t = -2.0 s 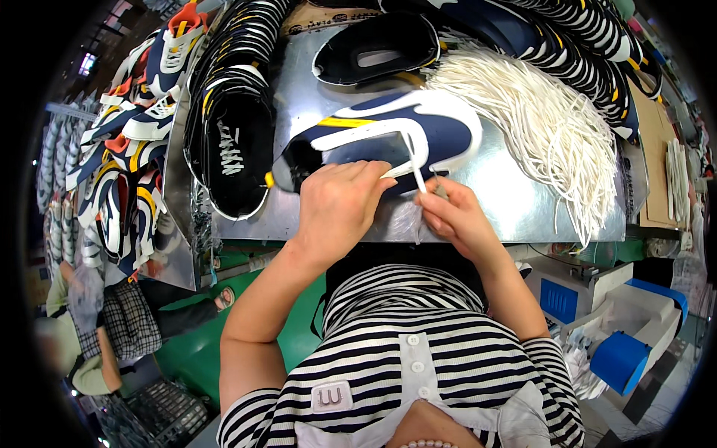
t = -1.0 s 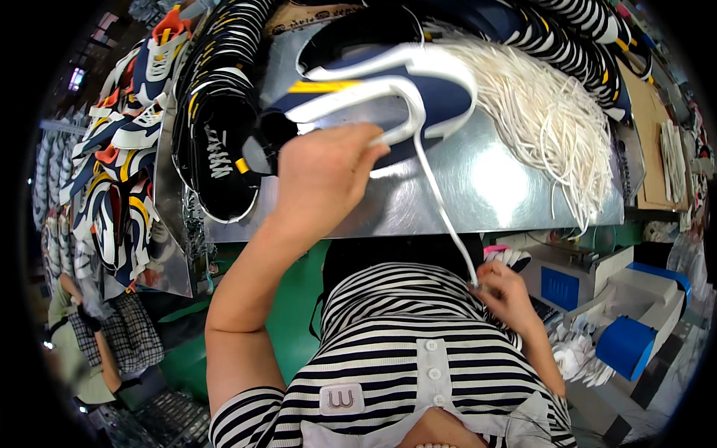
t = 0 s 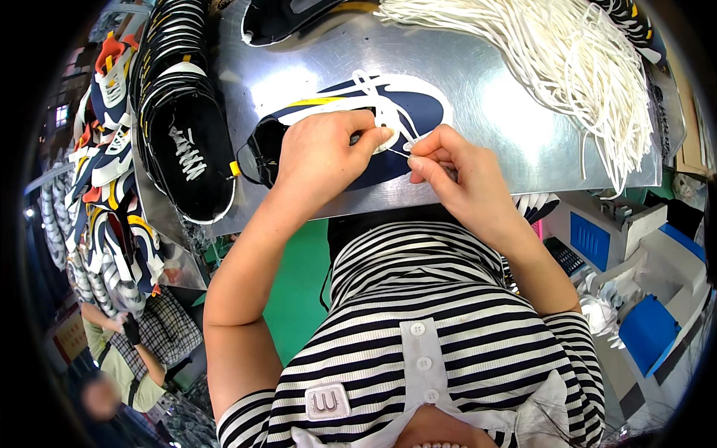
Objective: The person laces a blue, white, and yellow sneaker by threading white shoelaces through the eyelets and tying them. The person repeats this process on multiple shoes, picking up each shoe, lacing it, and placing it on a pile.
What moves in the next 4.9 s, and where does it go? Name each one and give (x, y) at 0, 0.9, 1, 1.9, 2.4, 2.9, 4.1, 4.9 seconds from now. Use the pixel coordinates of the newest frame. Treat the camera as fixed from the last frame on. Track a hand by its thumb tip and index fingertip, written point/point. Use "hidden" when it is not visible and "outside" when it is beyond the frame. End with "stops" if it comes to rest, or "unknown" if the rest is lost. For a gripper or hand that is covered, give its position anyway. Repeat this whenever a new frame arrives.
navy, white and yellow sneaker upper: (353, 121) (345, 135) (343, 129) (343, 136) (405, 128) (389, 119) (405, 123) (393, 122)
white shoelace: (390, 118) (410, 179) (416, 197) (390, 182) (279, 141) (406, 100) (443, 150) (437, 145)
lacing awl with wrapped handle: (431, 164) (527, 117) (486, 116) (476, 124) (527, 119) (487, 109) hidden (465, 116)
left hand: (387, 132)/(369, 141) (368, 191)/(382, 169) (375, 186)/(379, 160) (316, 133)/(313, 130) (184, 159)/(183, 159) (358, 120)/(352, 120) (364, 166)/(361, 160) (399, 126)/(394, 134)
right hand: (413, 158)/(420, 152) (485, 131)/(497, 105) (455, 129)/(471, 95) (436, 130)/(453, 103) (500, 118)/(505, 100) (455, 107)/(479, 98) (514, 86)/(495, 88) (438, 118)/(448, 93)

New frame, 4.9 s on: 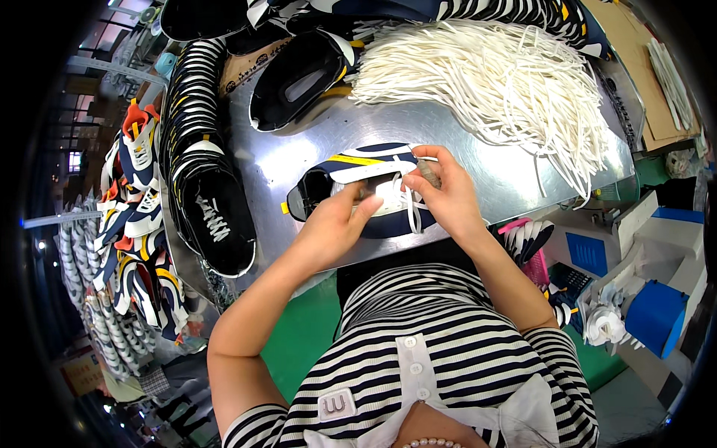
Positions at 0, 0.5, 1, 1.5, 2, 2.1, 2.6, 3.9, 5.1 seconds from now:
navy, white and yellow sneaker upper: (370, 187) (376, 193) (377, 194) (373, 198) (377, 209) (375, 200) (383, 193) (374, 206) (364, 200)
white shoelace: (409, 199) (412, 205) (411, 209) (410, 214) (401, 215) (407, 205) (400, 209) (404, 210) (384, 207)
lacing awl with wrapped handle: (428, 171) (419, 184) (428, 188) (434, 195) hidden hidden hidden (430, 227) (403, 230)
left hand: (375, 189)/(376, 196) (394, 182)/(388, 183) (397, 187)/(394, 189) (396, 191)/(394, 189) (380, 198)/(382, 206) (386, 190)/(389, 196) (382, 191)/(385, 178) (389, 230)/(376, 219) (383, 234)/(378, 222)
right hand: (406, 178)/(412, 155) (405, 192)/(413, 167) (413, 196)/(418, 176) (420, 196)/(422, 183) (406, 181)/(402, 166) (404, 167)/(404, 155) (392, 161)/(396, 150) (424, 231)/(425, 223) (399, 228)/(404, 224)

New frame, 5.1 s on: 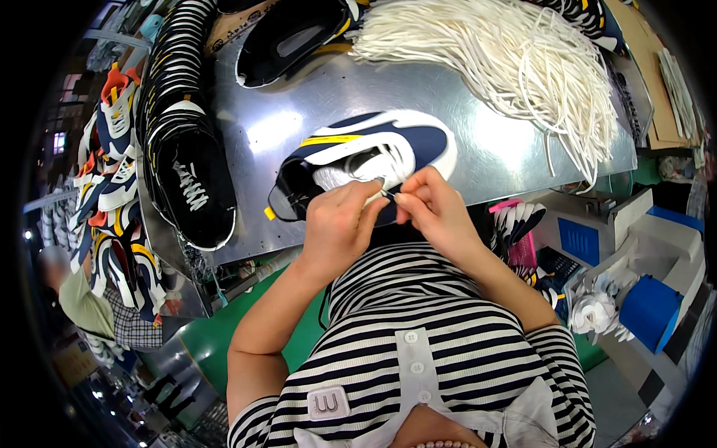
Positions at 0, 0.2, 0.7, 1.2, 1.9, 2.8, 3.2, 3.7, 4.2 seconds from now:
navy, white and yellow sneaker upper: (364, 162) (372, 170) (378, 177) (380, 194) (360, 195) (369, 184) (371, 173) (364, 167) (350, 140)
white shoelace: (383, 174) (392, 180) (401, 179) (410, 194) (380, 201) (371, 191) (379, 180) (391, 169) (377, 144)
lacing awl with wrapped handle: (403, 199) (409, 203) (396, 201) (539, 91) (416, 184) hidden hidden (433, 196) (462, 210)
left hand: (382, 202)/(378, 189) (390, 221)/(392, 207) (382, 228)/(382, 222) (388, 240)/(381, 231) (369, 194)/(347, 170) (362, 197)/(348, 175) (352, 178)/(333, 153) (379, 218)/(361, 181) (369, 178)/(362, 166)
right hand: (399, 197)/(404, 193) (400, 201)/(409, 189) (389, 213)/(382, 196) (468, 104)/(460, 75) (403, 191)/(403, 171) (383, 189)/(389, 172) (408, 171)/(412, 155) (419, 204)/(429, 194) (430, 204)/(430, 195)

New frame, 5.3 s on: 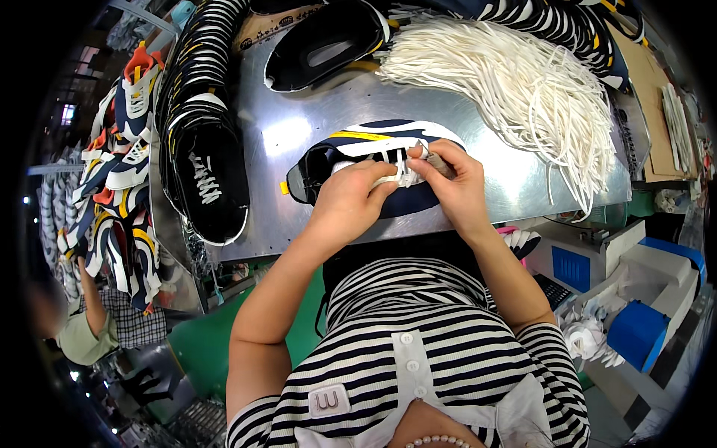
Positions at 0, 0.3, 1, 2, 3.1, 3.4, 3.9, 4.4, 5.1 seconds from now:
navy, white and yellow sneaker upper: (379, 165) (377, 166) (376, 165) (380, 167) (385, 172) (379, 176) (371, 186) (366, 194) (361, 194)
white shoelace: (403, 165) (401, 162) (406, 165) (413, 168) (405, 183) (401, 216) (390, 188) (396, 196) (393, 198)
lacing awl with wrapped handle: (439, 164) (430, 168) (443, 173) (443, 200) hidden hidden hidden (406, 163) (418, 186)
left hand: (394, 187)/(393, 175) (401, 189)/(389, 175) (401, 186)/(393, 175) (405, 187)/(392, 175) (399, 208)/(395, 202) (389, 215)/(389, 210) (387, 218)/(382, 208) (383, 186)/(357, 158) (379, 189)/(360, 166)
right hand: (411, 166)/(412, 157) (405, 164)/(410, 156) (417, 173)/(420, 170) (431, 200)/(439, 193) (414, 206)/(424, 201) (407, 198)/(399, 188) (542, 62)/(516, 40) (386, 173)/(387, 168) (406, 190)/(412, 183)

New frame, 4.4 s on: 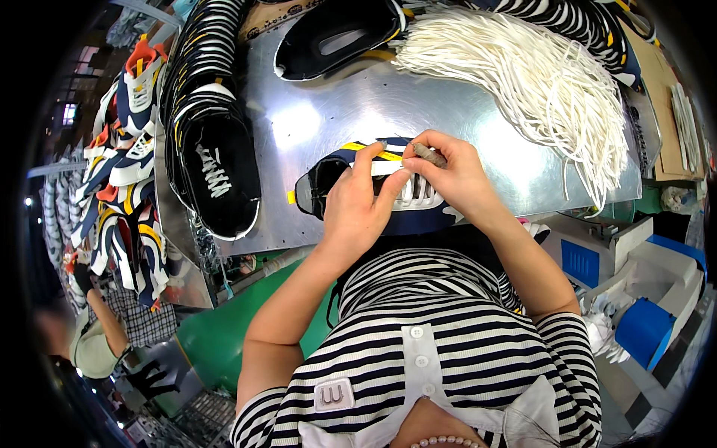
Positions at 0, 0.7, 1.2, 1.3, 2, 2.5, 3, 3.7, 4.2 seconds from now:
navy, white and yellow sneaker upper: (387, 185) (379, 183) (385, 184) (392, 183) (394, 165) (390, 175) (378, 180) (382, 183) (376, 192)
white shoelace: (417, 188) (415, 190) (420, 189) (420, 189) (401, 179) (411, 179) (402, 177) (415, 189) (211, 180)
lacing awl with wrapped handle: (428, 155) (441, 178) (466, 165) (451, 163) (423, 232) (427, 205) (421, 193) (429, 212) (442, 147)
left hand: (405, 177)/(377, 148) (399, 180)/(380, 156) (398, 181)/(382, 153) (403, 176)/(390, 148) (382, 158)/(378, 143) (387, 210)/(380, 194) (391, 204)/(379, 192) (390, 215)/(387, 195) (392, 233)/(385, 222)
right hand: (407, 164)/(408, 159) (428, 183)/(434, 175) (447, 173)/(450, 156) (435, 163)/(438, 151) (403, 231)/(396, 224) (404, 212)/(406, 208) (404, 195)/(407, 187) (428, 208)/(431, 209) (433, 151)/(436, 144)

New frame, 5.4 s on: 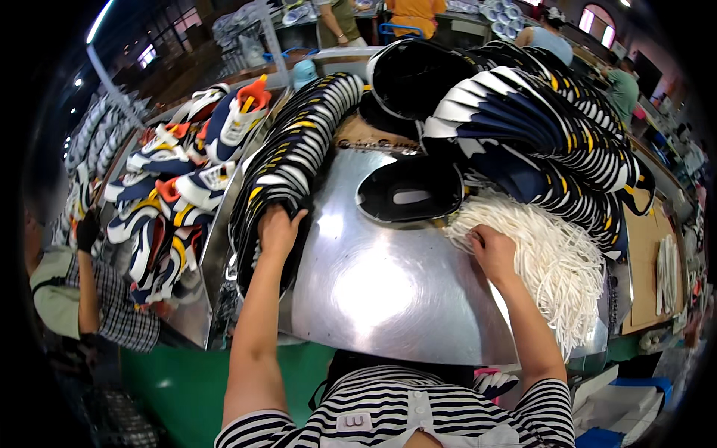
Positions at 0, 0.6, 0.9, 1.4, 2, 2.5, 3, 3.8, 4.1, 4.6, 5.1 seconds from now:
navy, white and yellow sneaker upper: (267, 252) (284, 253) stops
lacing awl with wrapped handle: hidden hidden hidden hidden (472, 304) (462, 322) (456, 336) hidden hidden (490, 313) (444, 334)
navy, white and yellow sneaker upper: (410, 192) (407, 184) (421, 244) (423, 304) (424, 300) (419, 301) (414, 312) (405, 307) (416, 316) (422, 301) (429, 278)
white shoelace: hidden (595, 336) (563, 372) (523, 369) (457, 304) (426, 329) (436, 328) (473, 317) (435, 348) (453, 329) (436, 305)
left hand: (305, 211)/(280, 208) (435, 209)/(433, 202) (386, 247)/(396, 236) (370, 320)/(360, 311) (442, 292)/(443, 303) (438, 302)/(443, 301) (429, 316)/(433, 312) (405, 310)/(403, 299) (400, 288)/(399, 288) (410, 325)/(412, 310) (422, 310)/(426, 300)
right hand: (474, 239)/(476, 237) (604, 345)/(612, 332) (569, 374)/(575, 370) (550, 340)/(555, 338) (462, 299)/(459, 297) (448, 319)/(460, 309) (446, 333)/(450, 325) (416, 326)/(429, 313) (452, 321)/(470, 303) (481, 307)/(485, 300) (427, 335)/(429, 336)

